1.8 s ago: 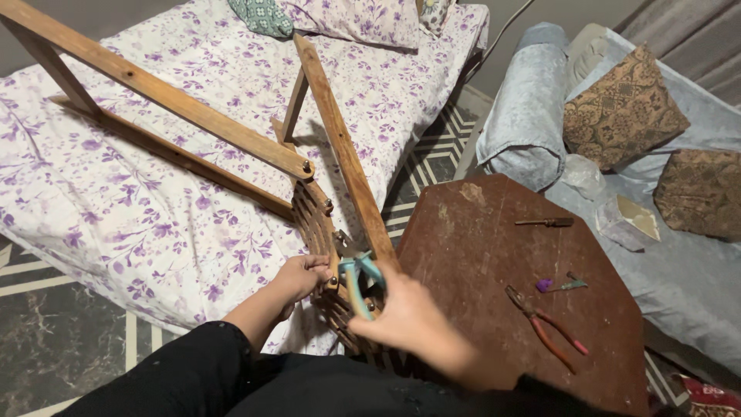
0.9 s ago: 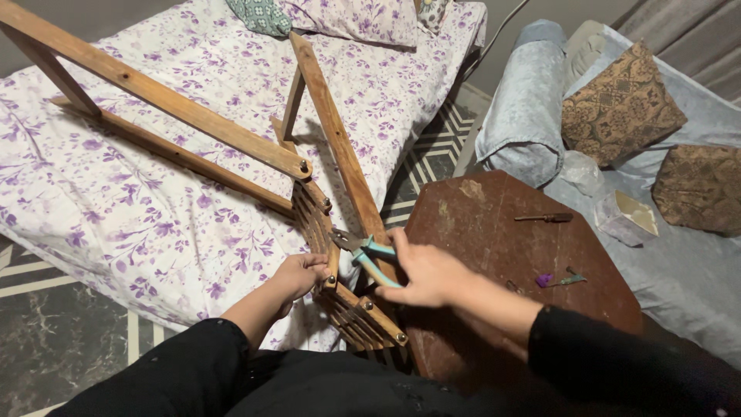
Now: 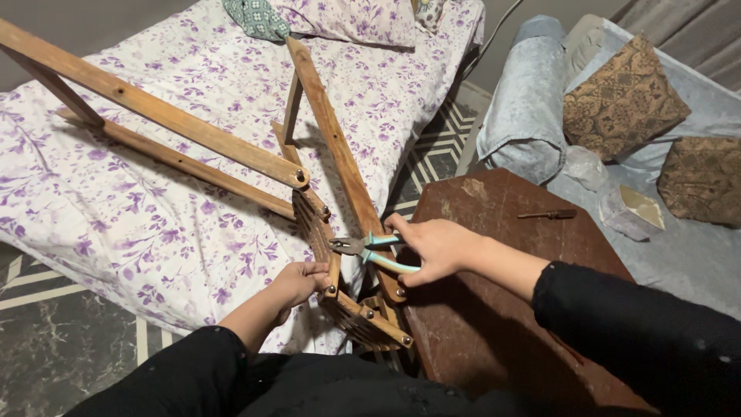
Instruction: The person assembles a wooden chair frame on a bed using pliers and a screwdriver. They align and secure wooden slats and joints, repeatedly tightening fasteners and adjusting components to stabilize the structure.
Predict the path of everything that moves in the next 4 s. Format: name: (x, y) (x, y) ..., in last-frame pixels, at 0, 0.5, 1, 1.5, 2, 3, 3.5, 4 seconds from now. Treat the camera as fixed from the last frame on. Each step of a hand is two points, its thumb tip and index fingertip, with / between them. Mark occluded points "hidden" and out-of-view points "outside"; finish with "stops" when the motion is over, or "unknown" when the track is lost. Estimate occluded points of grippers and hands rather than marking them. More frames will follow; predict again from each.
teal and cream handled pliers: (373, 251) (358, 274) (358, 267) (386, 266) (468, 283) (501, 303) (503, 305) (497, 315)
left hand: (328, 281)/(330, 270) (331, 280)/(333, 270) (332, 275)/(335, 267) (331, 275)/(333, 265) (331, 277)/(335, 268) (318, 283)/(321, 279) (304, 267)/(317, 261) (346, 262)/(354, 256)
right hand: (406, 281)/(393, 224) (358, 308)/(388, 270) (353, 303)/(390, 259) (395, 308)/(417, 231) (456, 311)/(493, 283) (482, 328)/(515, 303) (483, 330)/(512, 304) (476, 343)/(500, 319)

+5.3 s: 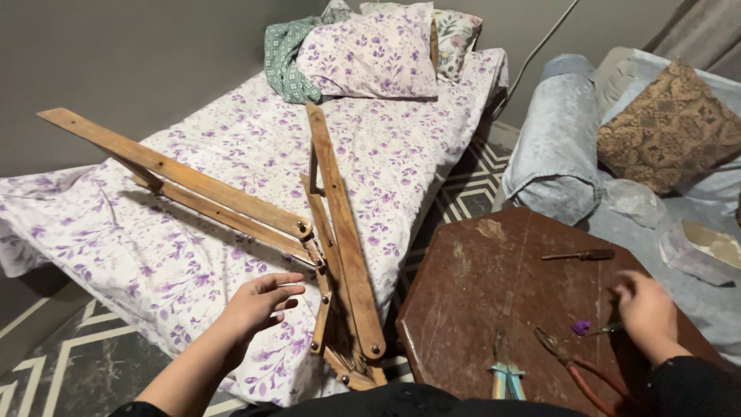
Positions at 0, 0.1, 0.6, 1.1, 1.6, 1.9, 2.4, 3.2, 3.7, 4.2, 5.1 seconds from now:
wooden folding chair frame: (301, 246) (301, 246) (301, 246) (301, 246) (275, 242) (274, 251) (228, 224) (228, 215) (224, 223) (211, 229) (196, 224)
left hand: (292, 289)/(302, 281) (289, 291)/(299, 284) (299, 292)/(298, 286) (302, 265)/(296, 270) (219, 176)/(220, 191) (192, 168)/(172, 185) (281, 82)/(279, 77) (290, 184)/(302, 182) (289, 201)/(290, 191) (252, 208)/(282, 189) (237, 222)/(246, 185)
right hand: (622, 286)/(625, 272) (636, 282)/(641, 267) (472, 310)/(467, 302) (377, 294)/(398, 287) (304, 282)/(329, 276) (319, 279)/(327, 296) (321, 223)/(316, 240) (269, 237)/(266, 249) (275, 237)/(270, 252) (262, 245)/(262, 256) (270, 244)/(279, 260)

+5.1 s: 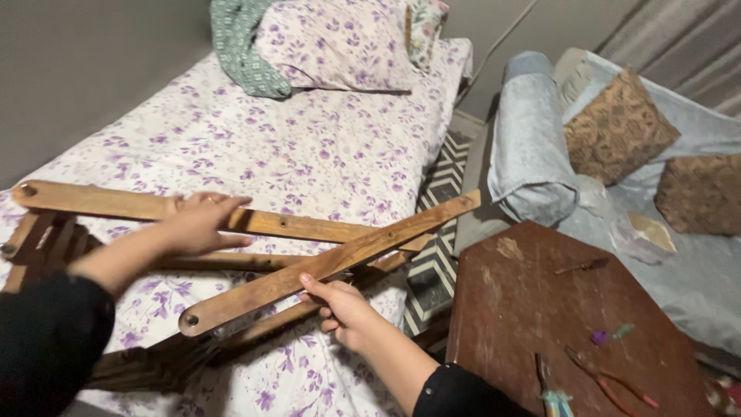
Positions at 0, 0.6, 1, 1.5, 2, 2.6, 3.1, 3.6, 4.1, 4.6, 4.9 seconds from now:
small dark metal bolt: hidden (385, 326) (431, 275) (411, 219) (395, 227) stops
left hand: (252, 249)/(251, 201) (304, 318)/(282, 254) (335, 307)/(313, 240) (353, 272)/(335, 213) (345, 266)/(340, 219) stops
right hand: (305, 277)/(311, 290) (393, 315)/(379, 299) (443, 258)/(428, 263) (420, 220)/(412, 213) (404, 223)/(400, 214) (385, 228)/(398, 219) (396, 230)/(390, 222) (394, 235)/(392, 222) (390, 228)/(391, 223) (377, 225)/(393, 229) (393, 232)/(397, 221)

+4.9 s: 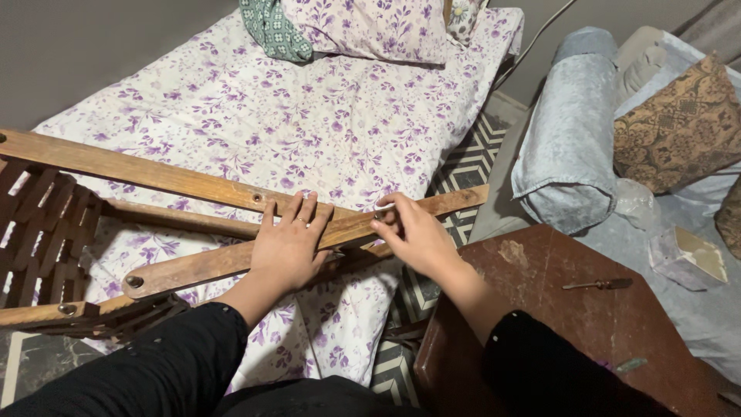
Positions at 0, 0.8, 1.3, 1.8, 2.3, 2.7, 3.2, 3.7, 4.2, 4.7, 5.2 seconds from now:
wooden folding chair frame: (199, 229) (198, 231) (197, 230) (196, 236) (196, 239) (207, 239) (209, 232) (215, 236) (222, 234) (215, 238) (212, 234)
teal and cream handled pliers: hidden hidden hidden hidden outside outside (518, 408) (501, 370) (498, 334) (514, 303) (536, 360)
small dark metal bolt: (376, 217) (374, 221) (375, 218) (373, 217) (371, 217) (371, 217) (367, 203) (364, 198) (367, 205) (364, 217) (363, 216)
left hand: (326, 255)/(327, 204) (326, 253)/(327, 205) (321, 253)/(325, 203) (321, 255)/(325, 204) (318, 256)/(324, 207) (317, 257)/(324, 207) (270, 248)/(268, 178) (249, 232)/(276, 202) (262, 268)/(270, 224) (260, 282)/(270, 233) (251, 274)/(274, 230)
right hand: (375, 223)/(383, 210) (371, 216)/(384, 214) (385, 243)/(403, 260) (378, 241)/(371, 204) (445, 329)/(446, 313) outside outside/(511, 410) (498, 384)/(494, 366) (482, 354)/(481, 329) (484, 313)/(525, 309) (477, 324)/(482, 308)

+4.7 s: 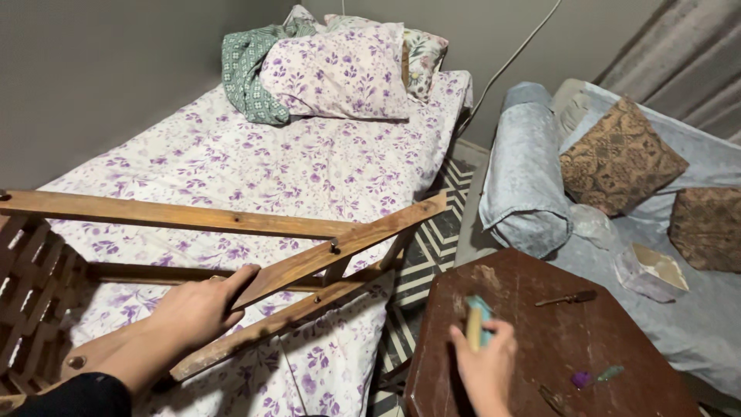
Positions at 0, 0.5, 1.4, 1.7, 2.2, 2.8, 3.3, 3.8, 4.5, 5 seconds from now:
wooden folding chair frame: (197, 276) (194, 272) (136, 270) (128, 276) (119, 284) (118, 286) (136, 287) (153, 288) (149, 281) (156, 282)
teal and cream handled pliers: (477, 315) (504, 366) stops
small dark metal bolt: (333, 247) (333, 246) (263, 259) (245, 274) (197, 265) (181, 277) (239, 290) (234, 295) (223, 289) (224, 281)
left hand: (240, 315)/(249, 269) (231, 307)/(252, 265) (141, 344)/(176, 289) (102, 367)/(141, 304) (40, 395)/(58, 318) (13, 400)/(48, 321) (77, 375)/(121, 301) (97, 357)/(109, 293) (161, 343)/(131, 294) (171, 324)/(128, 290)
right hand: (455, 330)/(491, 323) (449, 342)/(453, 327) (350, 199)/(344, 186) (353, 203)/(357, 197) (361, 201)/(360, 208) (365, 231)/(364, 211) (385, 246)/(370, 208) (400, 270)/(377, 218) (458, 323)/(481, 291) (473, 405)/(497, 398)

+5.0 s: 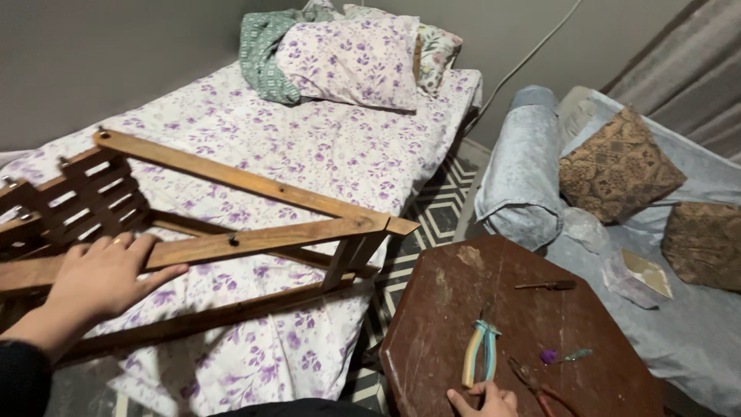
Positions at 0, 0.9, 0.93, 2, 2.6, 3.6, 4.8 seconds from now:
teal and cream handled pliers: (483, 342) (409, 275) (391, 269) (273, 268) (269, 269) (265, 281) (272, 280)
small dark metal bolt: (233, 240) (243, 238) (243, 238) (241, 238) (244, 236) (248, 241) (246, 242)
left hand: (182, 270)/(147, 237) (193, 267)/(160, 237) (192, 266)/(160, 238) (191, 265)/(162, 237) (193, 263)/(164, 235) (197, 266)/(169, 239) (194, 268)/(162, 246)
right hand: (455, 397)/(479, 393) (409, 300)/(401, 294) (393, 299)/(387, 292) (292, 315)/(294, 260) (271, 326)/(284, 251) (252, 341)/(280, 281) (268, 340)/(280, 284)

